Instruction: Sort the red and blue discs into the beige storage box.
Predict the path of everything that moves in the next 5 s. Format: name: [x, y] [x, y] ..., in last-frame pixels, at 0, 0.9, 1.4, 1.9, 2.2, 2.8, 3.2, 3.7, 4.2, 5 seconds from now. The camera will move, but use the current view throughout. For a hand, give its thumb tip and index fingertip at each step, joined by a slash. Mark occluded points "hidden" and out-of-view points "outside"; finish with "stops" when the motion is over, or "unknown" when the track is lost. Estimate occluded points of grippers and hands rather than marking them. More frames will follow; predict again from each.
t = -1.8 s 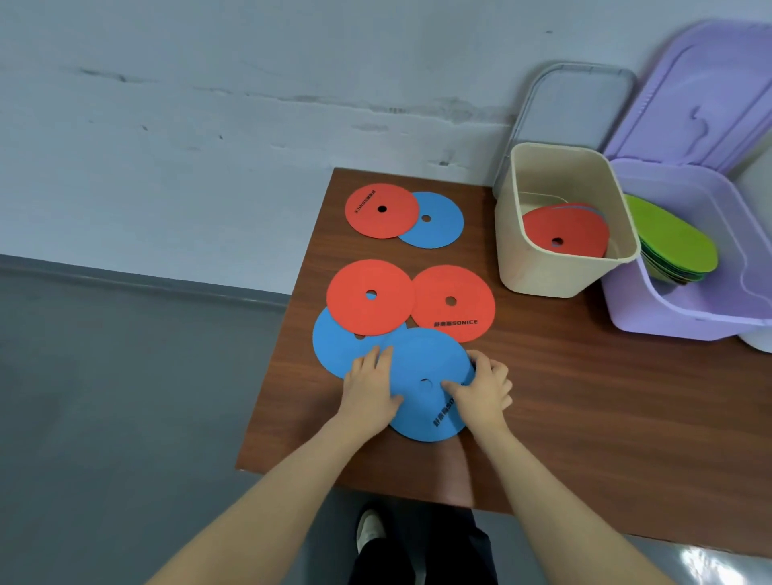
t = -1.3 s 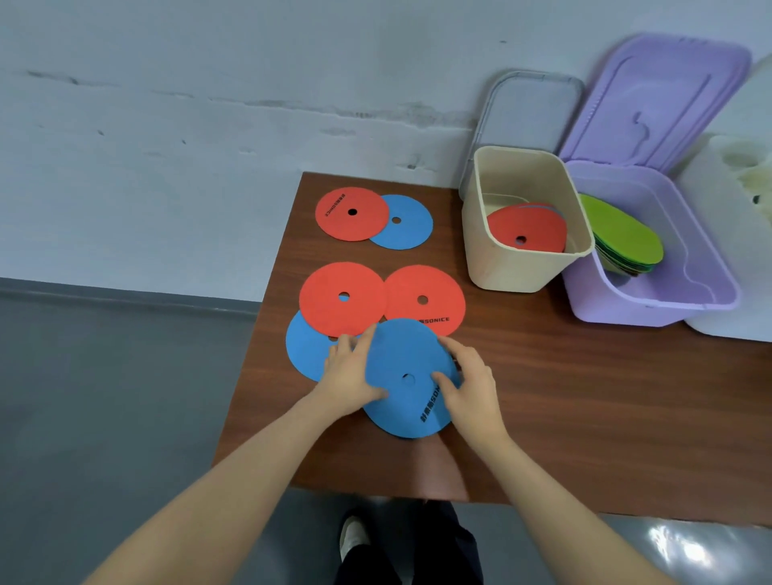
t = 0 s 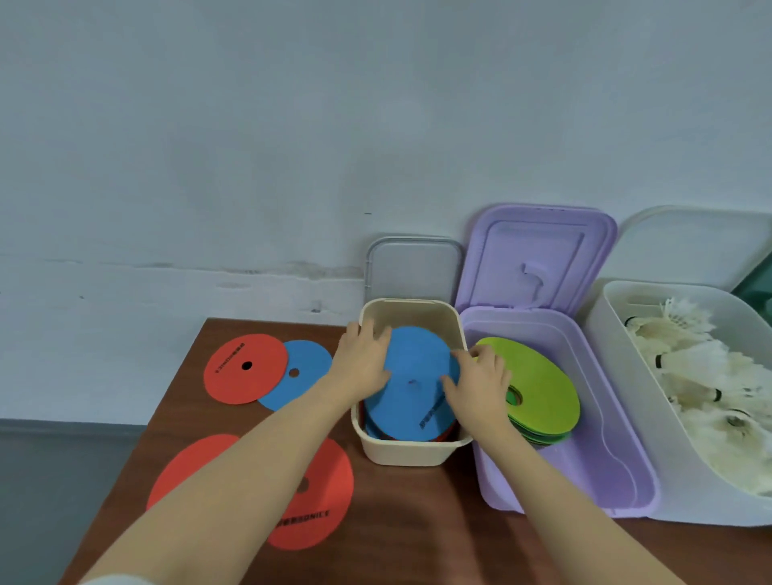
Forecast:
blue discs with black lettering: [413, 384] [407, 401] stops
plain red disc: [191, 468] [220, 492] [245, 490] [254, 490] [302, 500] [299, 520] [252, 528] [190, 560] [180, 577] outside
red disc with black lettering: [311, 492] [300, 487] [331, 477] [331, 479] hidden hidden hidden hidden hidden hidden
plain blue disc: [149, 572] [149, 572] [149, 572] [149, 572] [149, 572] [149, 572] [149, 572] hidden hidden [168, 529]
left hand: [390, 364]/[388, 319] [196, 472]/[193, 426] [210, 505]/[194, 453] [238, 504]/[208, 462] [272, 510]/[258, 458] [276, 537]/[272, 456] [214, 523]/[208, 455] outside/[117, 531] outside/[110, 529] outside/[131, 508]
right hand: [447, 373]/[455, 346] [273, 456]/[282, 424] [292, 508]/[331, 477] [302, 491]/[355, 463] [305, 495]/[344, 468] [319, 532]/[322, 499] [277, 540]/[282, 511] [194, 569]/[236, 519] outside/[225, 533] outside/[160, 561]

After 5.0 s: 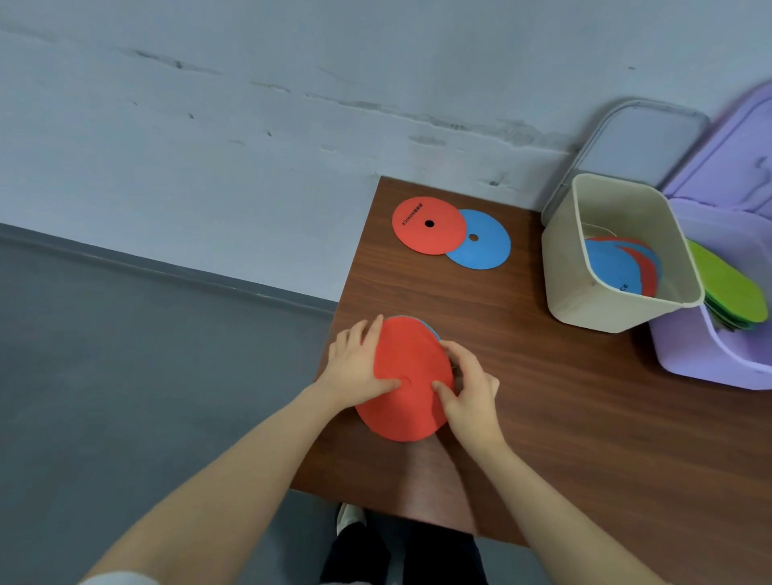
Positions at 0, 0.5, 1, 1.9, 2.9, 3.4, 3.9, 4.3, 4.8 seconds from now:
plain red disc: [404, 380] [481, 343] [638, 233] [613, 277] stops
red disc with black lettering: [429, 224] [429, 224] [429, 224] [429, 224] [453, 228] [466, 251] [462, 286] [467, 287] [480, 266]
blue disc with black lettering: [480, 239] [480, 239] [480, 239] [480, 239] [488, 239] [477, 243] [465, 247] [477, 249] [482, 219]
left hand: [405, 380]/[378, 311] [470, 335]/[451, 268] [622, 229]/[615, 158] [528, 211]/[517, 176] [444, 228]/[431, 204] [455, 248]/[448, 217] [451, 291]/[440, 246] [454, 294]/[448, 237] [461, 264]/[452, 214]
right hand: [434, 386]/[438, 343] [519, 344]/[527, 301] [692, 225]/[708, 186] [604, 214]/[598, 205] [478, 238]/[504, 228] [477, 261]/[506, 240] [484, 293]/[501, 261] [497, 291]/[509, 261] [520, 255]/[528, 223]

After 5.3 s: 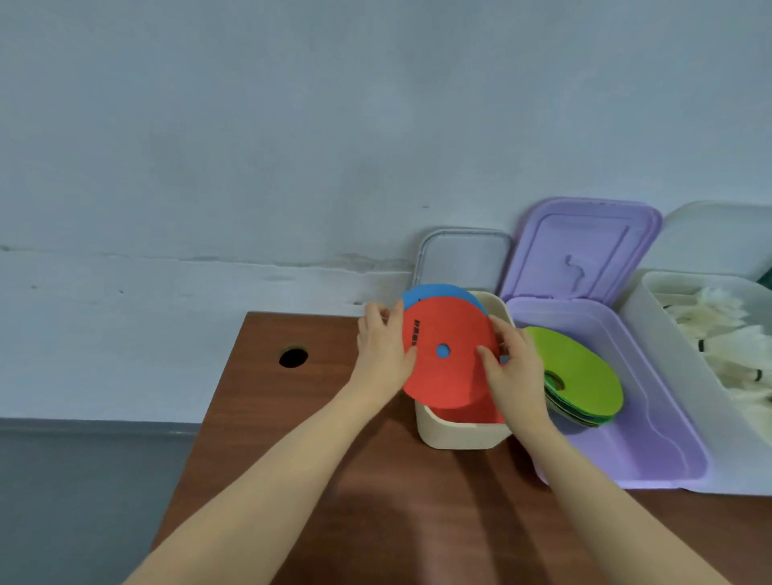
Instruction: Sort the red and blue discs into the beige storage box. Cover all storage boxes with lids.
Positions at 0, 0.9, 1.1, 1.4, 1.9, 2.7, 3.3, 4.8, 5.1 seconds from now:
red disc with black lettering: [444, 351] [465, 396] [465, 396] [465, 396] [465, 396] [465, 396] [465, 396] [465, 396] hidden
blue disc with black lettering: [442, 293] [446, 351] [446, 351] [446, 351] [446, 351] [446, 351] [446, 351] hidden hidden
light gray lid: [462, 262] [462, 262] [462, 262] [461, 263] [451, 261] [433, 263] [428, 271] [470, 342] [468, 351]
left hand: [412, 344]/[401, 298] [461, 289]/[449, 251] [461, 267]/[446, 224] [453, 262]/[434, 226] [429, 253]/[421, 224] [406, 250]/[396, 227] [397, 251]/[390, 233] [439, 399]/[440, 381] [436, 424]/[438, 412]
right hand: [481, 348]/[486, 318] [522, 298]/[523, 274] [507, 278]/[511, 244] [500, 283]/[505, 241] [487, 263]/[487, 230] [467, 269]/[479, 227] [470, 260]/[464, 238] [538, 401]/[525, 389] [534, 423]/[522, 414]

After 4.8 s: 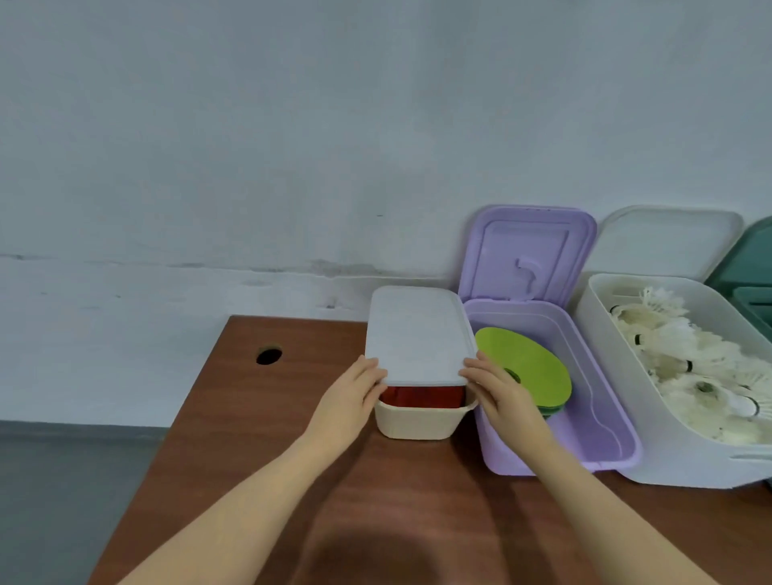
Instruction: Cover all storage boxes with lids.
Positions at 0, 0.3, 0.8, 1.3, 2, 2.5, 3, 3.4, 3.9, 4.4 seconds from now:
light gray lid: [419, 337] [420, 347] [420, 349] [418, 348] [420, 349] [418, 350] [406, 367] stops
left hand: [379, 384]/[382, 369] [379, 409]/[381, 398] [385, 418]/[383, 398] [384, 411]/[381, 391] [402, 403]/[387, 393] [410, 373]/[395, 337] [394, 380]/[382, 351] [456, 306]/[445, 274] [510, 244]/[487, 208] [506, 233]/[483, 203]
right hand: [470, 387]/[461, 376] [470, 409]/[462, 401] [464, 416]/[460, 399] [462, 404]/[459, 399] [461, 415]/[461, 406] [450, 370]/[457, 357] [439, 391]/[445, 373] [522, 319]/[527, 293] [564, 259]/[585, 224] [568, 250]/[592, 215]

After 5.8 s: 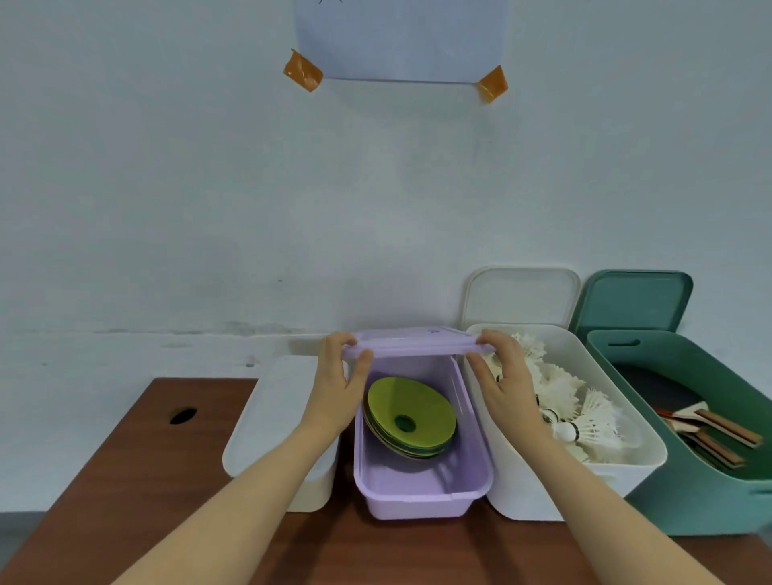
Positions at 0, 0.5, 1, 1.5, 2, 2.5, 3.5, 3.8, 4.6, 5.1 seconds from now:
purple lid with handle: [417, 341] [411, 394] [413, 412] [419, 415] [418, 420] [411, 413] stops
large white lid: [520, 297] [520, 297] [520, 297] [520, 297] [520, 297] [520, 297] [520, 297] [524, 294] [523, 297] [536, 271]
left hand: [369, 349]/[358, 341] [383, 451]/[374, 411] [394, 489]/[378, 450] [389, 499]/[385, 468] [382, 522]/[374, 494] [385, 497]/[375, 471] [499, 305]/[487, 273] [511, 287]/[489, 254] [508, 290]/[492, 265] [516, 249]/[500, 222]
right hand: [471, 352]/[474, 339] [463, 436]/[455, 416] [466, 482]/[462, 455] [467, 500]/[469, 473] [465, 512]/[463, 486] [434, 489]/[446, 462] [566, 305]/[572, 280] [557, 304]/[572, 267] [562, 299]/[577, 271] [585, 259]/[599, 226]

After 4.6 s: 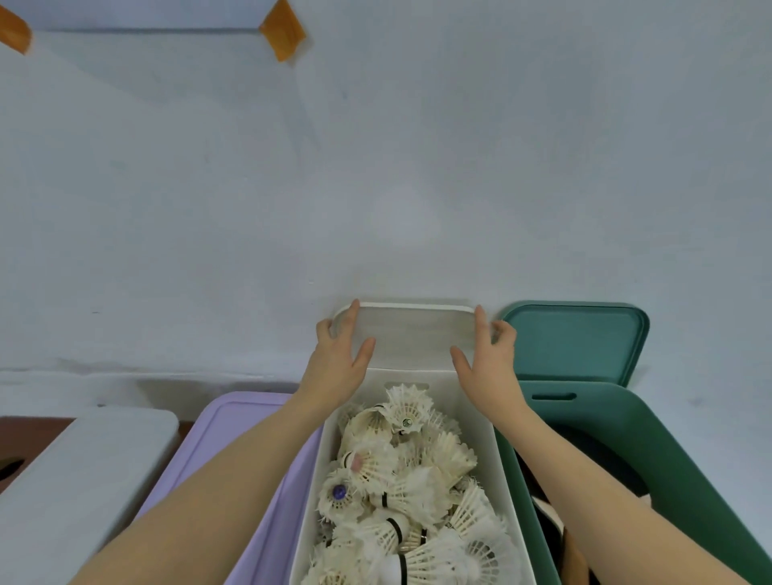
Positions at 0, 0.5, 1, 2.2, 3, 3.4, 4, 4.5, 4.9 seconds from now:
large white lid: [414, 337] [404, 312] [398, 385] [397, 506] [401, 509] [411, 496] [411, 497] [422, 507] [422, 507]
left hand: [370, 334]/[356, 298] [347, 287]/[328, 245] [317, 375]/[299, 331] outside [354, 554]/[354, 498] [373, 459]/[364, 418] [376, 453]/[365, 411] [435, 426]/[417, 389] [531, 375]/[511, 326]
right hand: [454, 344]/[479, 305] [460, 299]/[480, 250] [489, 395]/[492, 350] outside [462, 561]/[464, 518] [445, 464]/[448, 426] [427, 452]/[436, 414] [509, 429]/[501, 391] [620, 374]/[634, 322]

